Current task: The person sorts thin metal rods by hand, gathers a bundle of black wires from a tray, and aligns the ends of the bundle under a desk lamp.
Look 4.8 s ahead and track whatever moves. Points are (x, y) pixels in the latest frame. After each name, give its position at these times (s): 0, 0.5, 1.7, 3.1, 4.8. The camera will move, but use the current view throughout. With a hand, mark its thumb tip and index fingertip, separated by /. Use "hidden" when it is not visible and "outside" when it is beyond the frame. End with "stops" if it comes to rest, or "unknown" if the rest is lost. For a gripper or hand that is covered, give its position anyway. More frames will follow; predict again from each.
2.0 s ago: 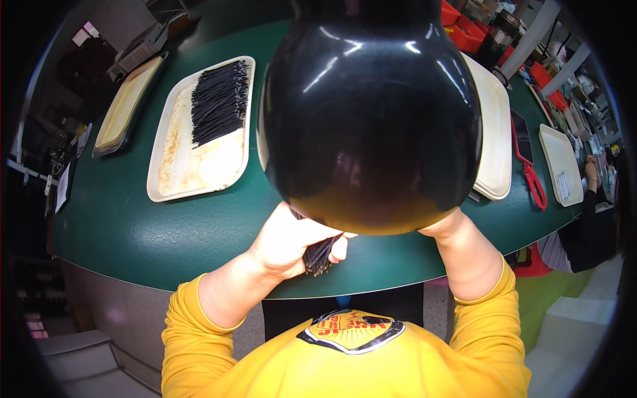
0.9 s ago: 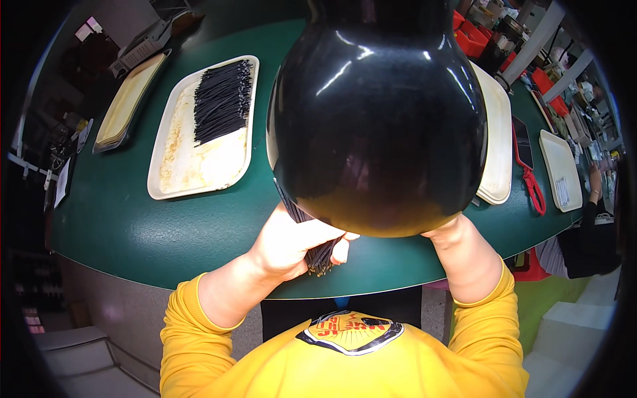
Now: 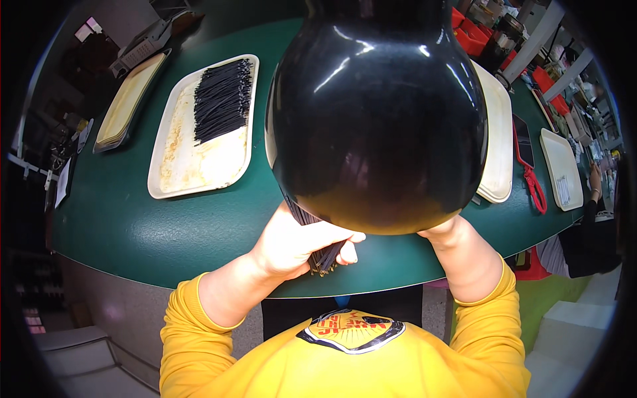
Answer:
right hand: (404, 181)/(384, 145) (373, 215)/(359, 174) (399, 179)/(395, 178) (388, 193)/(375, 179) (378, 197)/(384, 187)

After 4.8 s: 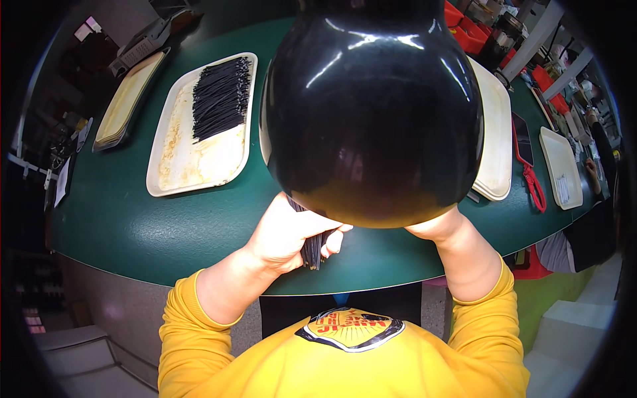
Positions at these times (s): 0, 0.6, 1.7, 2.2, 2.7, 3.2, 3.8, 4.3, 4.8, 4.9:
left hand: (340, 216)/(345, 211) (345, 214)/(345, 213) (347, 215)/(349, 214) (345, 217)/(350, 218) (348, 221)/(353, 218) (348, 222)/(355, 221) (348, 216)/(359, 215) (348, 218)/(354, 218) (347, 218)/(349, 219) (347, 218)/(349, 220)
right hand: (375, 194)/(380, 183) (376, 189)/(384, 184) (376, 188)/(384, 190) (363, 210)/(356, 170) (392, 193)/(384, 156) (375, 202)/(366, 166) (378, 213)/(365, 174) (368, 202)/(357, 181) (382, 192)/(366, 180) (382, 196)/(375, 182)

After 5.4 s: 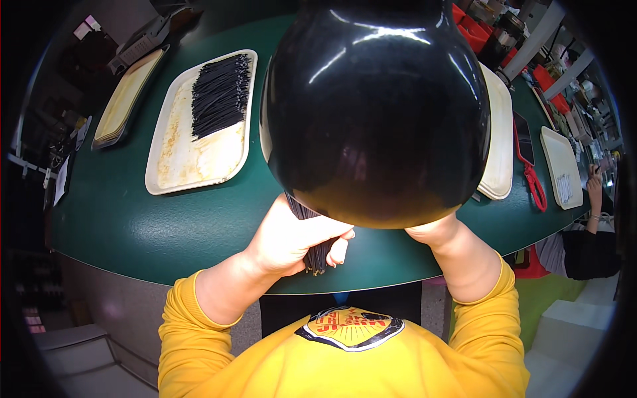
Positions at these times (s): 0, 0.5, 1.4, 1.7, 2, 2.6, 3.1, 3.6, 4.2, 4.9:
left hand: (346, 218)/(348, 219) (347, 222)/(354, 224) (347, 217)/(352, 218) (343, 217)/(348, 215) (340, 217)/(348, 213) (348, 218)/(356, 215) (351, 215)/(357, 215) (351, 216)/(357, 214) (353, 218)/(364, 219) (353, 223)/(357, 222)
right hand: (384, 189)/(383, 188) (372, 214)/(362, 165) (380, 189)/(383, 185) (394, 170)/(385, 159) (378, 191)/(374, 163) (393, 184)/(382, 154) (381, 182)/(378, 165) (397, 171)/(390, 162) (402, 188)/(392, 147) (382, 202)/(371, 189)

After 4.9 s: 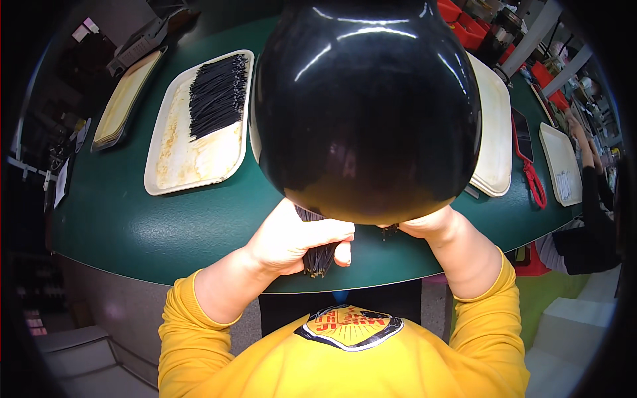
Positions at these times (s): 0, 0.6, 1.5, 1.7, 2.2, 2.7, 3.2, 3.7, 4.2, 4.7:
bundle of black wires: (316, 224) (311, 219) (312, 219) (313, 217) (306, 214) (306, 213) (309, 214) (309, 214) (317, 221) (314, 218)
left hand: (348, 221)/(353, 220) (346, 216)/(352, 214) (353, 219)/(355, 215) (355, 218)/(356, 217) (346, 212)/(350, 209) (335, 208)/(343, 204) (348, 216)/(350, 215) (344, 211)/(352, 209) (353, 218)/(363, 222) (348, 214)/(351, 222)
right hand: (378, 199)/(367, 186) (382, 170)/(380, 179) (379, 185)/(385, 184) (380, 185)/(388, 186) (383, 178)/(390, 179) (381, 197)/(367, 181) (391, 170)/(382, 159) (376, 190)/(360, 182) (357, 205)/(348, 161) (373, 202)/(360, 171)

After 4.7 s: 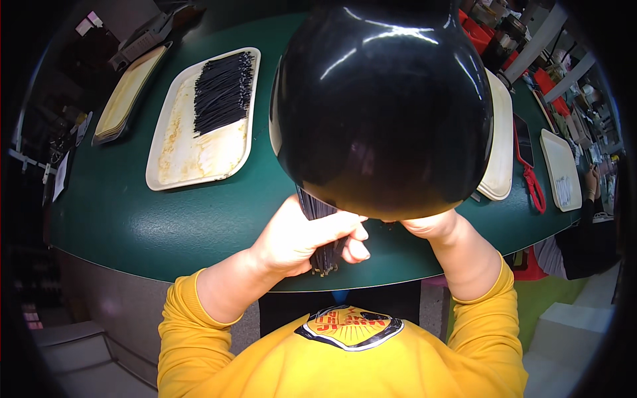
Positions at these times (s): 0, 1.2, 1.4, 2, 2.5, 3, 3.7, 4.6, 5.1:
bundle of black wires: (320, 217) (319, 213) (318, 213) (313, 212) (314, 211) (286, 189) hidden hidden (313, 181)
small bundle of black wires: (388, 225) hidden hidden hidden (391, 230) (425, 147) (441, 91) hidden hidden
left hand: (355, 213)/(358, 221) (362, 218)/(359, 221) (358, 217)/(359, 221) (351, 214)/(355, 217) (348, 212)/(356, 215) (329, 182)/(335, 179) (336, 171)/(337, 164) (354, 180)/(359, 190) (352, 191)/(353, 207)
right hand: (380, 202)/(368, 171) (386, 186)/(389, 182) (400, 182)/(393, 154) (395, 182)/(391, 166) (387, 196)/(373, 189) (378, 168)/(366, 154) (428, 103)/(452, 89) (365, 348)/(330, 353) (378, 254)/(369, 237)

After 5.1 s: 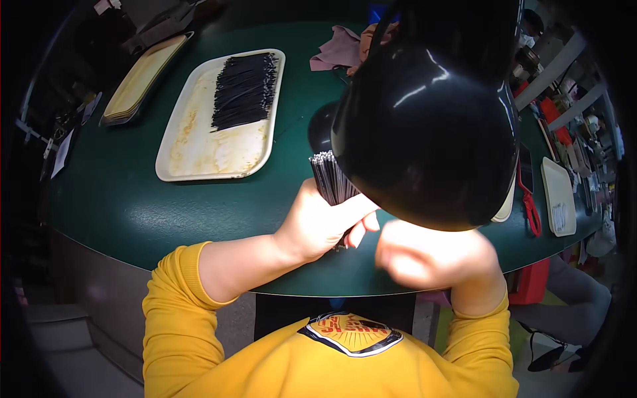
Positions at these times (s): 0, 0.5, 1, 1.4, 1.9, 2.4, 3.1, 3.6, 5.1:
bundle of black wires: (336, 189) (339, 231) (334, 241) (339, 231) (341, 222) (342, 222) (347, 223) (340, 224) (338, 218)
left hand: (373, 202)/(372, 218) (376, 227)/(373, 229) (365, 231)/(366, 226) (372, 233)/(376, 237) (377, 233)/(380, 237) (370, 228)/(378, 236) (387, 234)/(393, 244) (376, 223)/(373, 234) (364, 216)/(372, 215)
right hand: (391, 264)/(385, 247) (393, 203)/(386, 173) (388, 196)/(385, 158) (402, 203)/(398, 163) (401, 205)/(397, 165) (388, 204)/(381, 162) (394, 211)/(390, 170) (413, 192)/(413, 158) (401, 202)/(420, 151)

